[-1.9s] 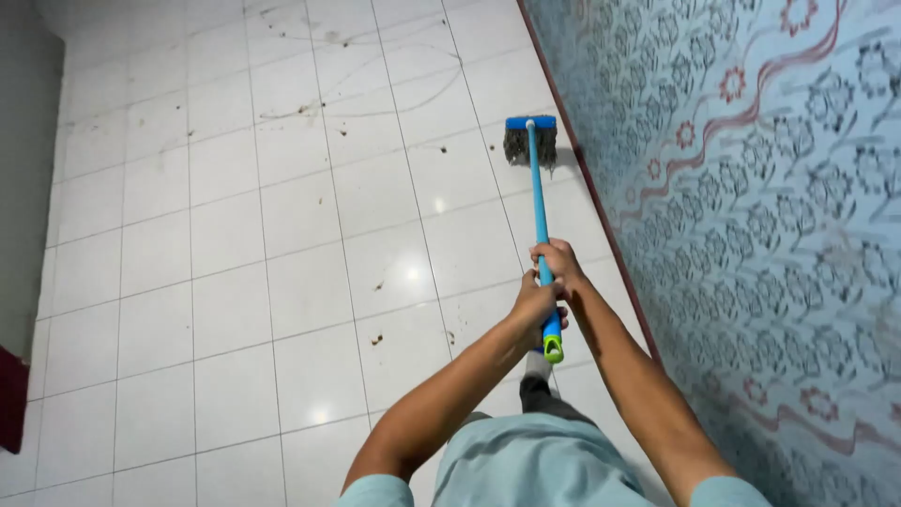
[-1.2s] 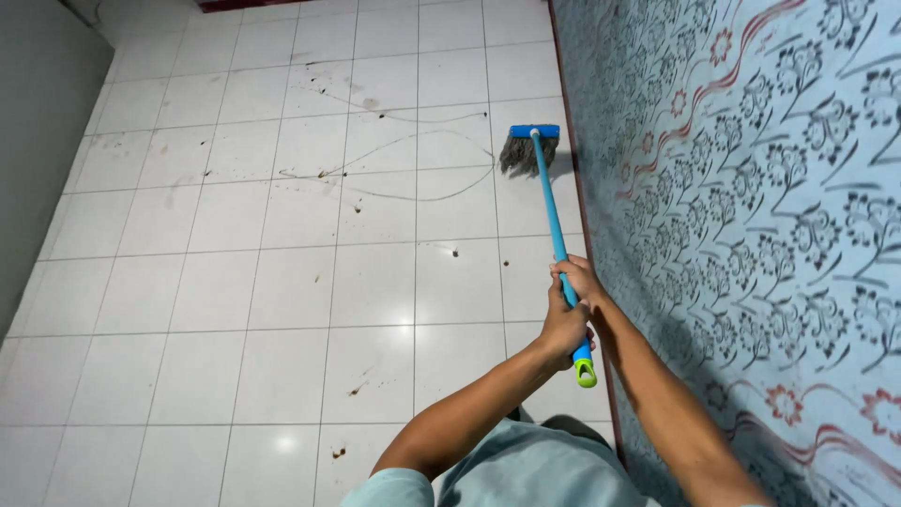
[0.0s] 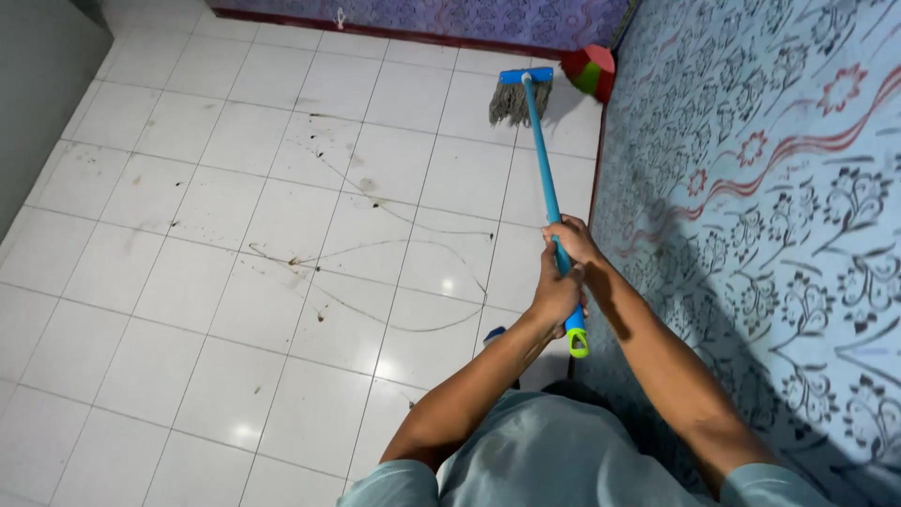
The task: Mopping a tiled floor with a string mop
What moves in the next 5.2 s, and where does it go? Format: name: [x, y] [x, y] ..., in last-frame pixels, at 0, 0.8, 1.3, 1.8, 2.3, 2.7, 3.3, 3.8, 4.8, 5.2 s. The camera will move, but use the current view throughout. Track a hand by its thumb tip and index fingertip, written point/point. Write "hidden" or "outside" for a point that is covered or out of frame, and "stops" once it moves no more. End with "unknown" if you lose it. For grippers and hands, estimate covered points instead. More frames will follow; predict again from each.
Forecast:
blue-handled string mop: [549, 190] [466, 76] [403, 162] [333, 434] [406, 323] [464, 358] outside outside outside outside
left hand: [578, 265]/[553, 247] [528, 102]/[501, 112] [487, 154]/[455, 176] [415, 398]/[394, 418] [444, 233]/[440, 275] [476, 263]/[483, 305] outside outside outside outside
right hand: [542, 231]/[547, 235] [484, 120]/[487, 120] [435, 182]/[437, 181] [379, 405]/[370, 406] [432, 300]/[421, 316] [483, 329]/[475, 352] outside outside outside outside

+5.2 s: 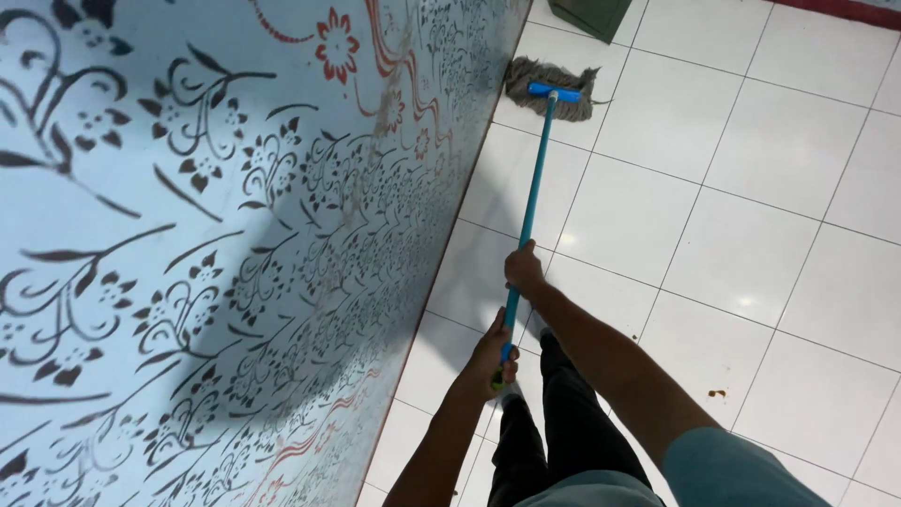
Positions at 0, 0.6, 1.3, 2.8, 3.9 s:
blue-handled string mop: [531, 211] [520, 168] [523, 203] [637, 205] [763, 103]
left hand: [506, 329]/[502, 312] [494, 266]/[495, 257] [495, 312]/[496, 300] [596, 322]/[587, 304] [754, 215]/[734, 206]
right hand: [511, 258]/[528, 245] [507, 206]/[525, 196] [506, 242]/[527, 232] [593, 265]/[609, 256] [720, 173]/[736, 156]

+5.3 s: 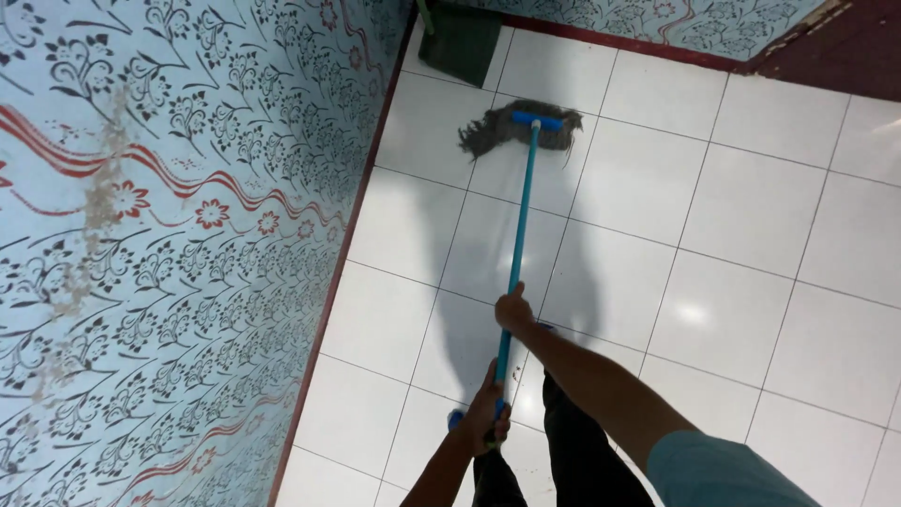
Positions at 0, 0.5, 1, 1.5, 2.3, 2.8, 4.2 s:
blue-handled string mop: [518, 253] [557, 153] [516, 303] [529, 302] [629, 212] [598, 360] [722, 181]
left hand: [497, 378]/[495, 361] [549, 262]/[540, 250] [488, 449]/[491, 464] [489, 435]/[484, 459] [599, 321]/[602, 340] outside [700, 260]/[680, 260]
right hand: [505, 298]/[525, 283] [541, 204]/[558, 191] [497, 349]/[517, 332] [502, 341]/[525, 329] [601, 251]/[615, 249] [566, 415]/[577, 396] [723, 291]/[728, 284]

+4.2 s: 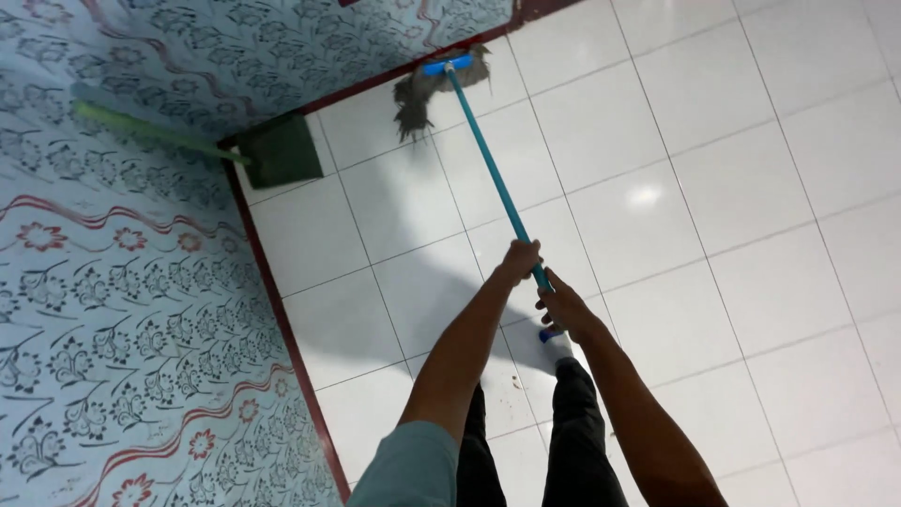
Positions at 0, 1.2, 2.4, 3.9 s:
blue-handled string mop: [498, 183] [613, 361] [634, 320] [653, 176]
left hand: [537, 243]/[528, 247] [672, 464]/[637, 406] [662, 390]/[637, 350] [641, 243]/[632, 214]
right hand: [539, 288]/[548, 271] outside/[687, 495] [672, 466]/[671, 437] [649, 301]/[654, 280]

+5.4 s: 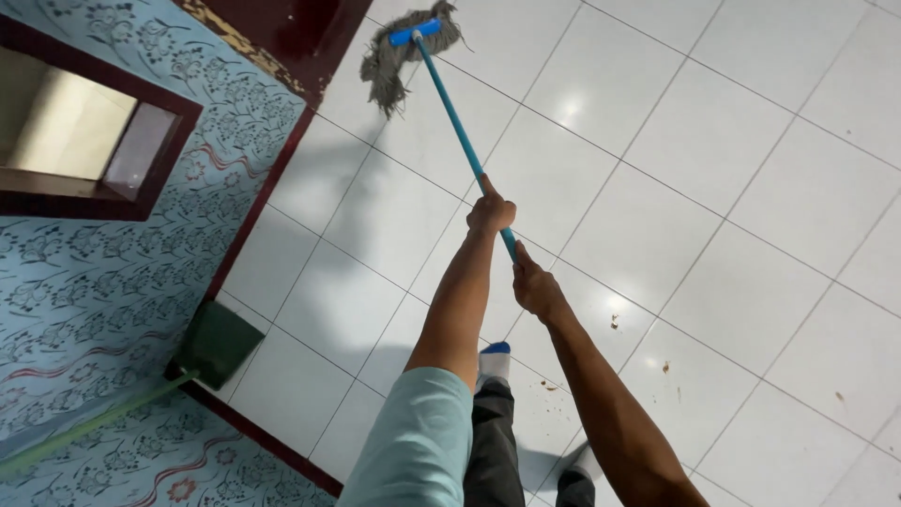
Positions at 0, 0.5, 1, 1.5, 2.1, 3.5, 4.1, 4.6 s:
blue-handled string mop: [466, 145] [611, 226] [682, 218] [564, 23] outside outside outside outside
left hand: [505, 207]/[484, 178] [660, 291]/[624, 257] [737, 286]/[691, 250] [628, 98]/[586, 77] [624, 30]/[586, 25] outside outside outside
right hand: [514, 265]/[517, 241] [716, 379]/[702, 345] [822, 372]/[793, 335] [669, 138]/[650, 120] [675, 39]/[652, 27] outside outside outside

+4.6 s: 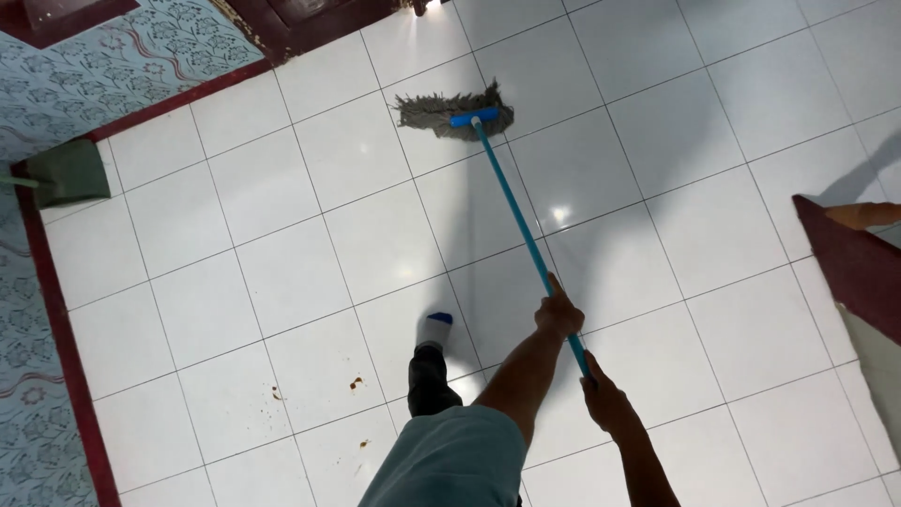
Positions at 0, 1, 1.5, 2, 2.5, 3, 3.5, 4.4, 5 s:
blue-handled string mop: [527, 235] [521, 43] [551, 69] [639, 203] [636, 142] [605, 0] [651, 47] [742, 95] outside
left hand: [574, 322]/[546, 273] [554, 121]/[535, 92] [589, 146]/[566, 118] [693, 283]/[655, 242] [684, 219]/[650, 182] [631, 82]/[607, 57] [690, 121]/[662, 95] [814, 165]/[760, 123] [674, 49]/[638, 26]
right hand: [585, 377]/[587, 350] [559, 139]/[561, 126] [602, 171]/[602, 157] [721, 342]/[716, 317] [712, 265]/[709, 246] [662, 87]/[655, 79] [719, 157]/[712, 146] [860, 199]/[846, 186] [704, 73]/[695, 65]

